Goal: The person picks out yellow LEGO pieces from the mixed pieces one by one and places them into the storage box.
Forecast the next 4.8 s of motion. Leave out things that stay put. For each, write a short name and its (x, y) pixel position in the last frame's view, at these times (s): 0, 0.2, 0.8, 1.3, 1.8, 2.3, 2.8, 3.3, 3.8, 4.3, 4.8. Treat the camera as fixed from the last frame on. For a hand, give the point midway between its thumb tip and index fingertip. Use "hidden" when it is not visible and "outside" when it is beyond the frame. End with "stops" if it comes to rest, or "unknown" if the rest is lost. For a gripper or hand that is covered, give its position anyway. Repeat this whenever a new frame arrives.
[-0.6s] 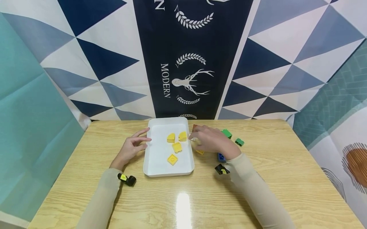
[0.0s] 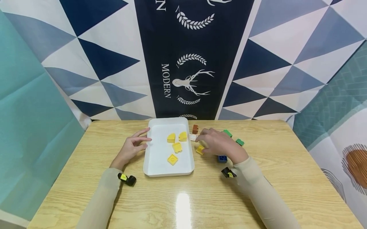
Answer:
yellow LEGO brick: (200, 150) (200, 150) (200, 150) (200, 150) (200, 150) (201, 150) (201, 150) (202, 148) (203, 144) (202, 141) (200, 141)
right hand: (205, 148) (205, 149) (205, 152) (203, 154) (203, 155) (204, 155) (204, 155) (205, 153) (205, 149) (204, 145) (201, 145)

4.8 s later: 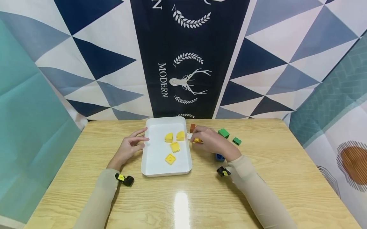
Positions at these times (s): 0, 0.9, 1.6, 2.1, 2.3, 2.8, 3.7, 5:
yellow LEGO brick: (197, 140) (193, 137) (182, 138) (173, 140) (170, 141) (166, 143) (166, 150) (167, 151)
right hand: (199, 144) (194, 141) (184, 143) (175, 145) (173, 146) (169, 149) (170, 155) (172, 156)

